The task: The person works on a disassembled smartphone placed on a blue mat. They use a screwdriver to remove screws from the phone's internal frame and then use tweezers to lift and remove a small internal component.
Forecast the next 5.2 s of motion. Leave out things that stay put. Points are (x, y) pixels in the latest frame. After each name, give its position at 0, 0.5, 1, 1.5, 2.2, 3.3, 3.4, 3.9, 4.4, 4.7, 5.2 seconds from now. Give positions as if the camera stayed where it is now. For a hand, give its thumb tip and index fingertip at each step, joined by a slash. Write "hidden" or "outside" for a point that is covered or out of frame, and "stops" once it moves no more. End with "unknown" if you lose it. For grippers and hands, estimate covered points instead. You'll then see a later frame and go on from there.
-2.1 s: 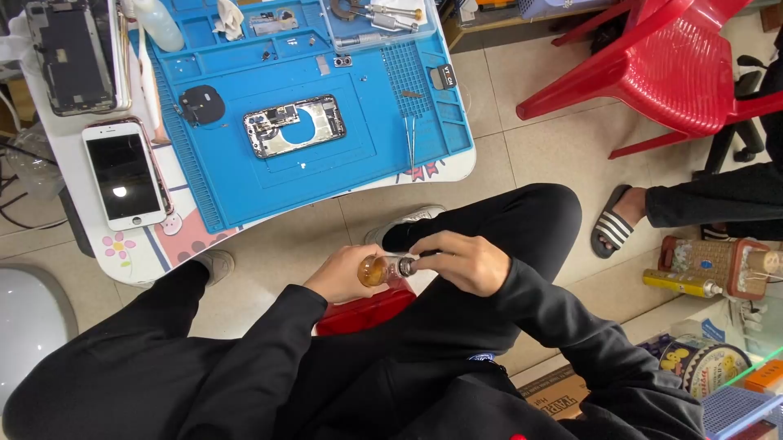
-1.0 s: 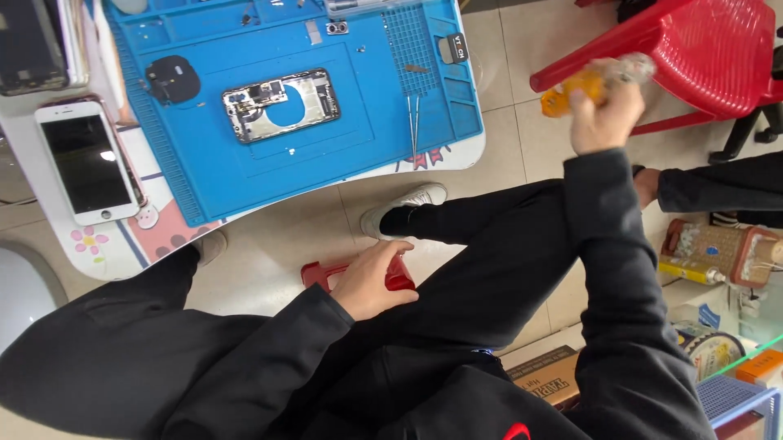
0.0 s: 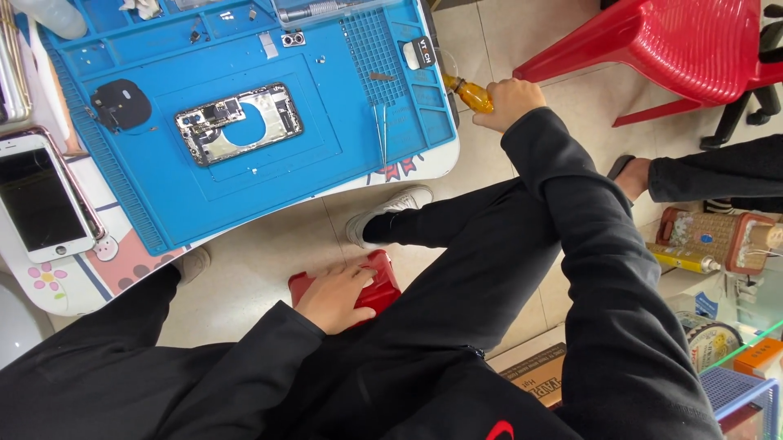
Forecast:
clear plastic drink bottle: (482, 99) (484, 102) (485, 98) (504, 84) (496, 83) (347, 255) (355, 261) (348, 279) (358, 304) (366, 298) (359, 295)
black bottle cap: hidden hidden hidden hidden hidden hidden hidden hidden (388, 314) (389, 294) (384, 287)
left hand: (374, 312)/(373, 272) (371, 309)/(369, 274) (365, 304)/(365, 266) (355, 292)/(356, 261) (350, 292)/(351, 264) (364, 262)/(358, 230) (369, 269)/(361, 240) (369, 281)/(363, 256) (385, 328)/(381, 257) (385, 316)/(375, 254) (377, 312)/(368, 248)
right hand: (473, 110)/(497, 97) (472, 119)/(495, 100) (473, 107)/(496, 96) (479, 92)/(504, 73) (476, 96)/(491, 71) (382, 273)/(376, 230) (398, 263)/(373, 224) (364, 272)/(337, 248) (388, 318)/(370, 306) (386, 314)/(382, 252) (390, 299)/(407, 295)

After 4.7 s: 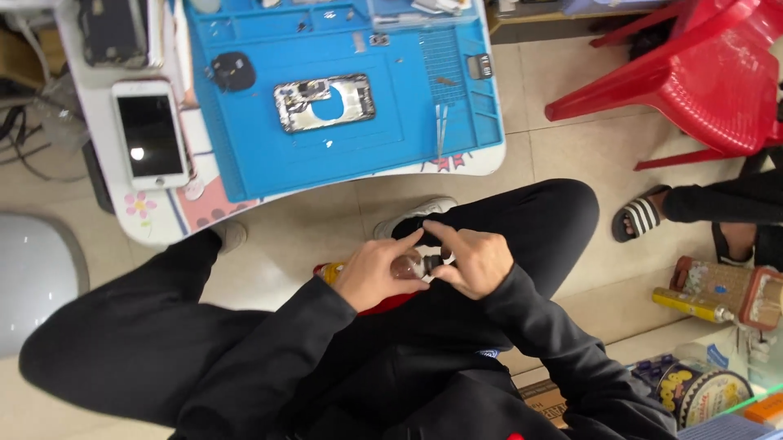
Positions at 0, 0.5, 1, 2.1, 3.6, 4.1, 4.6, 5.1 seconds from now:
clear plastic drink bottle: (410, 265) (402, 264) (397, 268) (537, 2) hidden hidden hidden hidden
black bottle cap: (433, 262) (426, 259) hidden outside hidden hidden hidden hidden
grey screwdriver with gold cap: outside outside outside outside hidden hidden hidden (418, 87)
left hand: (424, 286)/(421, 230) (417, 281)/(415, 222) (427, 284)/(436, 241) (355, 151)/(358, 133) (330, 119)/(322, 86) (335, 108)/(324, 74) (339, 114)/(331, 77) (340, 113)/(334, 90)
right hand: (431, 276)/(429, 226) (432, 269)/(446, 269) (437, 268)/(458, 287) outside outside unknown

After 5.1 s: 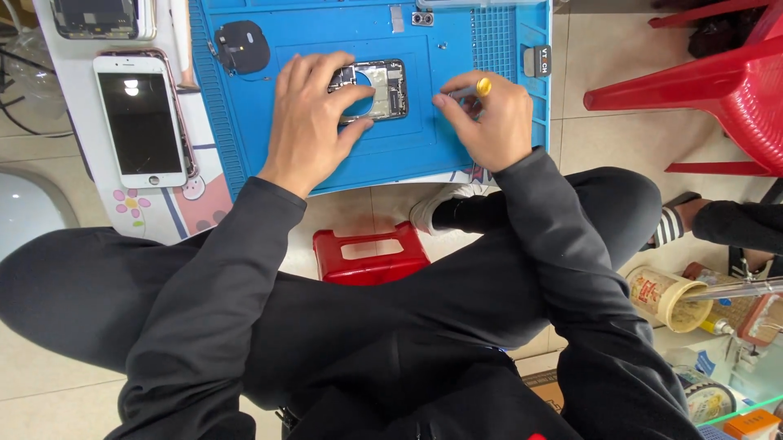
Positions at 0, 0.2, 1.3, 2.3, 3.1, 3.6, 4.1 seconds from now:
grey screwdriver with gold cap: (465, 92) (472, 83) (434, 95) (431, 93) (432, 85) (429, 94) (424, 101)
right hand: (440, 94)/(446, 93) (444, 84)/(440, 97) (407, 101)/(411, 99) (407, 99)/(431, 81) (403, 78)/(405, 66) (419, 96)/(412, 85) (415, 105)/(417, 97)

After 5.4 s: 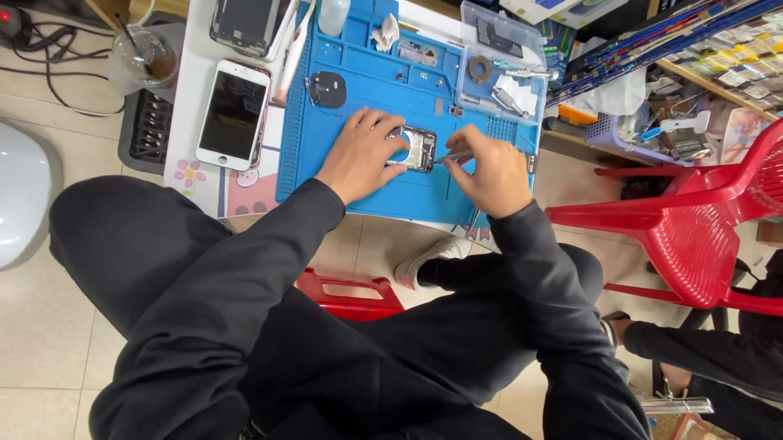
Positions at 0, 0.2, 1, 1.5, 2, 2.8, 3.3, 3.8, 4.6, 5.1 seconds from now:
right hand: (450, 160)/(451, 148) (448, 154)/(452, 148) (451, 157)/(454, 153) (450, 155)/(454, 148) (452, 157)/(451, 149) (457, 152)/(453, 146) (451, 154)/(452, 147) (437, 144)/(443, 131) (442, 152)/(443, 138) (453, 151)/(449, 144)

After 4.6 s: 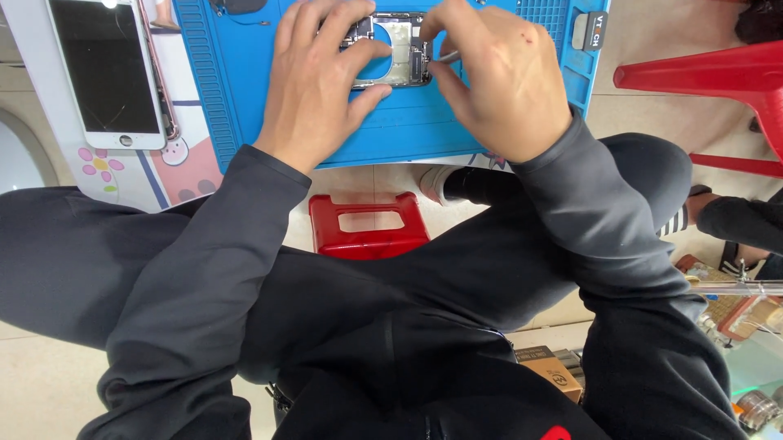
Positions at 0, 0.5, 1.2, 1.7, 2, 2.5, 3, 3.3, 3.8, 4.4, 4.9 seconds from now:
grey screwdriver with gold cap: (450, 57) (453, 61) (458, 66) (510, 27) (521, 20) (539, 9) (520, 42) (501, 66) (502, 53) (505, 49) (493, 64)
right hand: (439, 59)/(434, 39) (457, 55)/(447, 48) (457, 55)/(444, 54) (485, 9)/(507, 8) unknown

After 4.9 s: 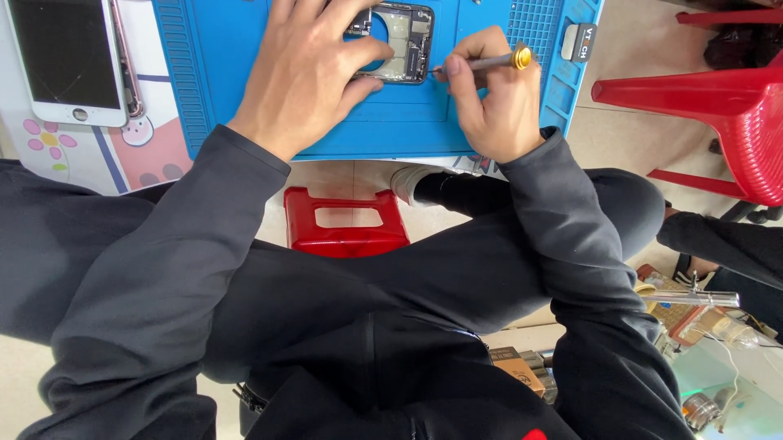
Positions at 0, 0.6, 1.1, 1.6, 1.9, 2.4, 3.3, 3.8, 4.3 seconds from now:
grey screwdriver with gold cap: (487, 62) (479, 69) (481, 65) (481, 65) (481, 65) (483, 63) (470, 51) (469, 58) (466, 62)
right hand: (450, 61)/(452, 62) (444, 68)/(445, 65) (445, 65)/(445, 63) (444, 64)/(444, 63) (444, 64)/(446, 61) (444, 63)/(443, 62) (429, 53)/(441, 54) (429, 55)/(467, 47) (436, 49)/(500, 73)

